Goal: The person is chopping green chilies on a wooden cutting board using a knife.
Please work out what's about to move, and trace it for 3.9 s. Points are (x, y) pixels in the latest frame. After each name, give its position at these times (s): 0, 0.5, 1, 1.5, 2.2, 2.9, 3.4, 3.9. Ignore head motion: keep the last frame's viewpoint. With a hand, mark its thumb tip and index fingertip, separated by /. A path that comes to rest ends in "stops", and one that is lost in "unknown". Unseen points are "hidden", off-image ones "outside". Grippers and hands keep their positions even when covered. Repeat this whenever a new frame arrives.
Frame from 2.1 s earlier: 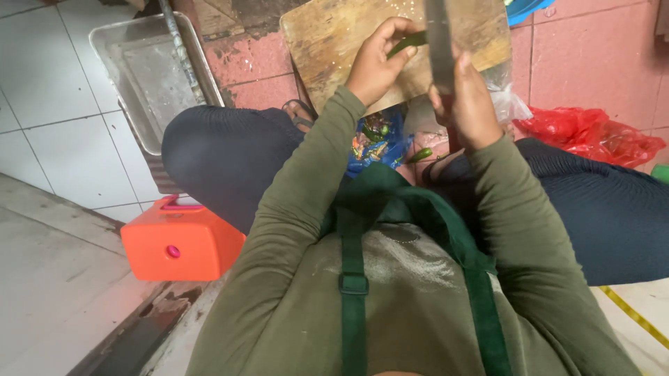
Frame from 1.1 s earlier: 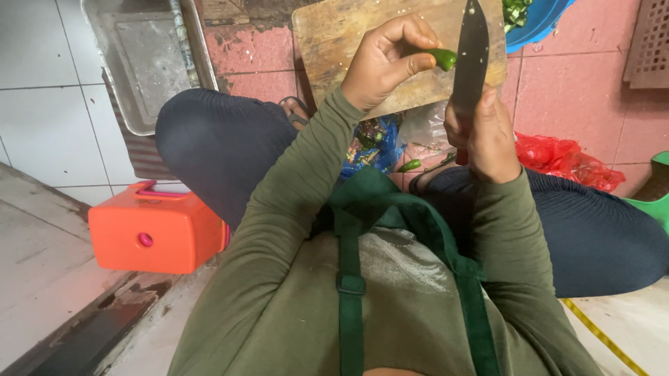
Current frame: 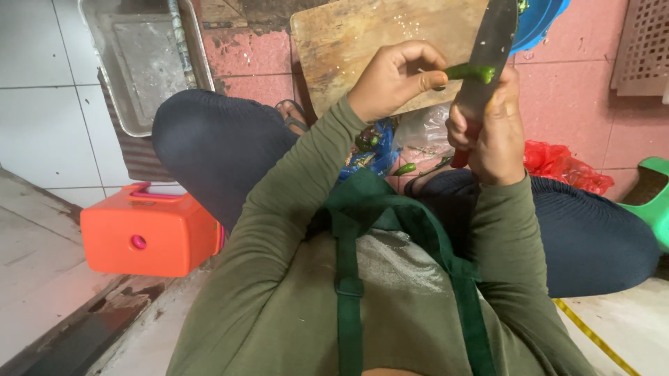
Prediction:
red-handled kitchen knife: (481, 79) (467, 76) (463, 84) (458, 85) (417, 72) (417, 73) (421, 69) (415, 75)
short green chili: (466, 72) (472, 77) (479, 85) (473, 87) (400, 54) (402, 53) stops
left hand: (444, 83)/(445, 71) (443, 88)/(448, 66) (446, 86)/(440, 80) (437, 78)/(431, 75) (383, 65)/(381, 63) (389, 64)/(383, 68) (387, 65)/(383, 66) (385, 68)/(383, 67)
right hand: (503, 87)/(485, 65) (488, 90)/(469, 74) (484, 95)/(446, 82) (461, 93)/(451, 106) (416, 105)/(428, 101) (417, 99)/(431, 96) (418, 97)/(432, 87) (414, 100)/(430, 95)

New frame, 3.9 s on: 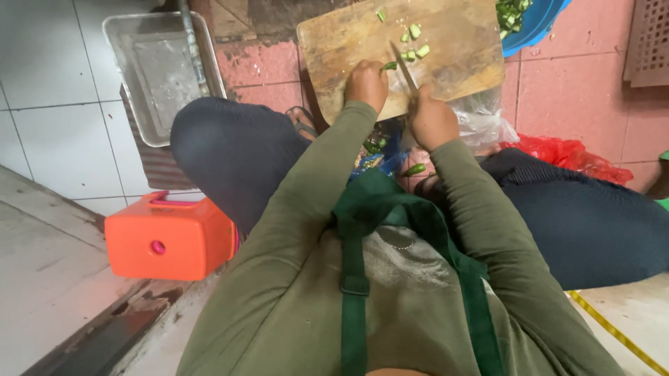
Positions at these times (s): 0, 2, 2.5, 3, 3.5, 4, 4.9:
red-handled kitchen knife: (410, 78) (388, 70) (444, 36) (424, 52) stops
right hand: (412, 103)/(428, 97) (402, 84)/(408, 78) (463, 44)/(471, 40) (473, 140)/(471, 140) (472, 98)/(487, 90) (464, 110)/(476, 113) (471, 59)/(465, 58)

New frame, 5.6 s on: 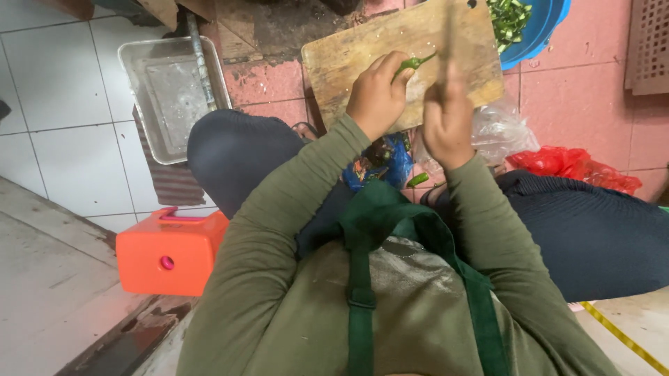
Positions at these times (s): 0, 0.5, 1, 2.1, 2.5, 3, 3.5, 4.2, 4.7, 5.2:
red-handled kitchen knife: (446, 65) (419, 70) (455, 87) (438, 71) (457, 78) (445, 82) (457, 84) (450, 86) (444, 87) (422, 94)
long green chili: (408, 66) (409, 72) (386, 58) (410, 81) (411, 78) (402, 77) (418, 76) (435, 79) (455, 82) (466, 79)
left hand: (406, 75)/(406, 64) (410, 81)/(412, 70) (397, 60)/(407, 43) (419, 86)/(416, 79) (422, 83)/(424, 71) (411, 93)/(404, 78) (403, 89)/(403, 75) (407, 92)/(407, 79) (412, 95)/(409, 73) (413, 97)/(406, 93)
right hand: (434, 94)/(448, 47) (423, 89)/(423, 60) (477, 79)/(429, 102) (444, 103)/(442, 60) (471, 87)/(437, 59) (463, 101)/(427, 79) (474, 99)/(447, 69) (459, 103)/(432, 110) (454, 105)/(429, 93) (435, 105)/(410, 86)

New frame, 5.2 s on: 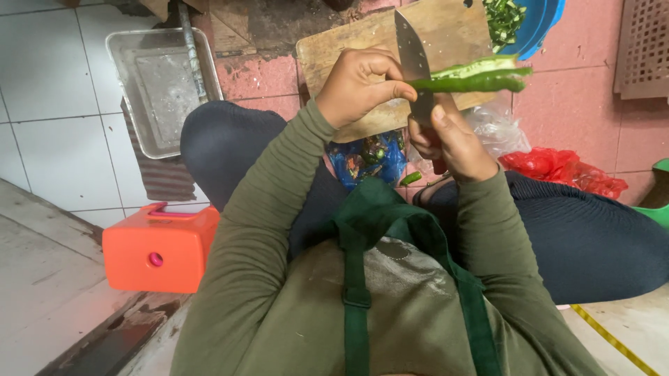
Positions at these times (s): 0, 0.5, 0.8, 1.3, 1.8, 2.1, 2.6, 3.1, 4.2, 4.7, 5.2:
red-handled kitchen knife: (420, 94) (463, 62) (425, 69) (427, 72) (427, 74) (417, 79) (414, 81) stops
long green chili: (467, 79) (402, 53) (405, 56) (411, 58) (408, 60) (414, 58) (415, 55) (416, 57) (419, 56) (423, 58) (425, 56)
left hand: (413, 96)/(407, 92) (380, 69)/(379, 67) (394, 74)/(392, 48) (399, 69)/(397, 61) (391, 69)/(393, 63) (395, 70)/(398, 64) (394, 71)/(395, 64) (389, 74)/(394, 68) stops
right hand: (436, 104)/(410, 85) (455, 81)/(464, 73) (428, 96)/(440, 89) (431, 97)/(445, 95) (428, 99)/(439, 99) (422, 103)/(432, 99) (420, 108)/(431, 104) (421, 109)/(432, 101) (421, 105)/(426, 102) stops

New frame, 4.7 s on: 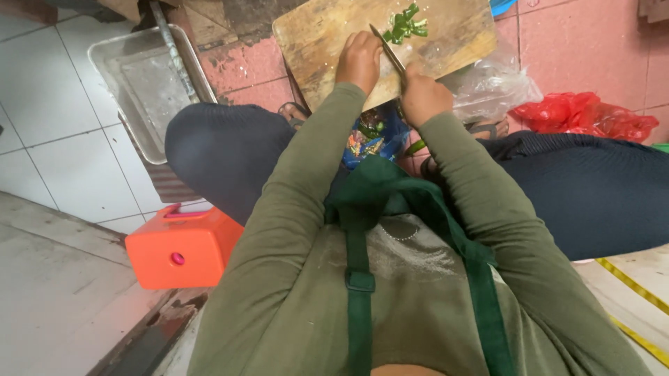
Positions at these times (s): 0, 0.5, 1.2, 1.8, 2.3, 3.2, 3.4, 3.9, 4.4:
red-handled kitchen knife: (396, 63) (395, 61) (447, 3) (416, 31) (422, 32) stops
long green chili: (403, 26) (404, 23) outside hidden hidden hidden hidden hidden hidden
thick green chili: hidden hidden hidden hidden hidden hidden hidden (405, 55) (401, 71)
left hand: (377, 49)/(380, 47) (373, 50)/(375, 47) outside outside outside outside outside (412, 66)/(415, 50) (402, 79)/(403, 60)
right hand: (407, 84)/(416, 82) (403, 84)/(413, 81) (453, 30)/(460, 29) (448, 47)/(460, 41) (453, 88)/(471, 81) (453, 80)/(463, 88) (457, 104)/(460, 104) (425, 83)/(428, 61) (422, 61)/(418, 68)

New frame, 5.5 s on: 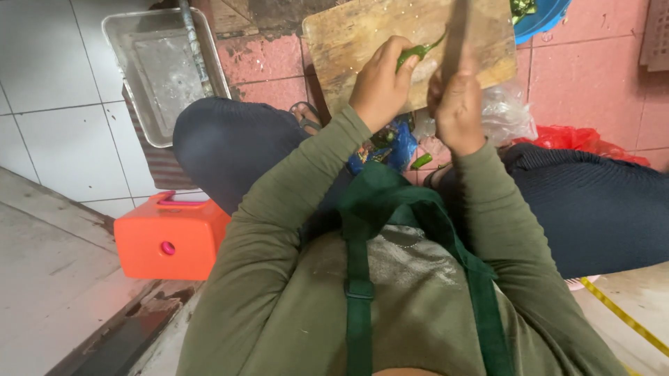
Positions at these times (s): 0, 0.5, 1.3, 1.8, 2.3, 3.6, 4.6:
red-handled kitchen knife: (454, 50) (431, 58) (456, 90) (450, 85) (432, 104) (436, 84) (470, 63)
thick green chili: (412, 54) (413, 63) (394, 25) (410, 71) (403, 88) (462, 94) (414, 39)
left hand: (411, 61)/(408, 53) (416, 69)/(412, 64) (387, 31)/(400, 13) (412, 87)/(408, 65) (408, 111)/(407, 33) (422, 90)/(415, 85) (388, 51)/(386, 55)
right hand: (465, 67)/(462, 23) (442, 76)/(426, 44) (477, 84)/(429, 69) (469, 96)/(434, 62) (447, 116)/(419, 85) (454, 102)/(432, 121) (460, 70)/(469, 66)

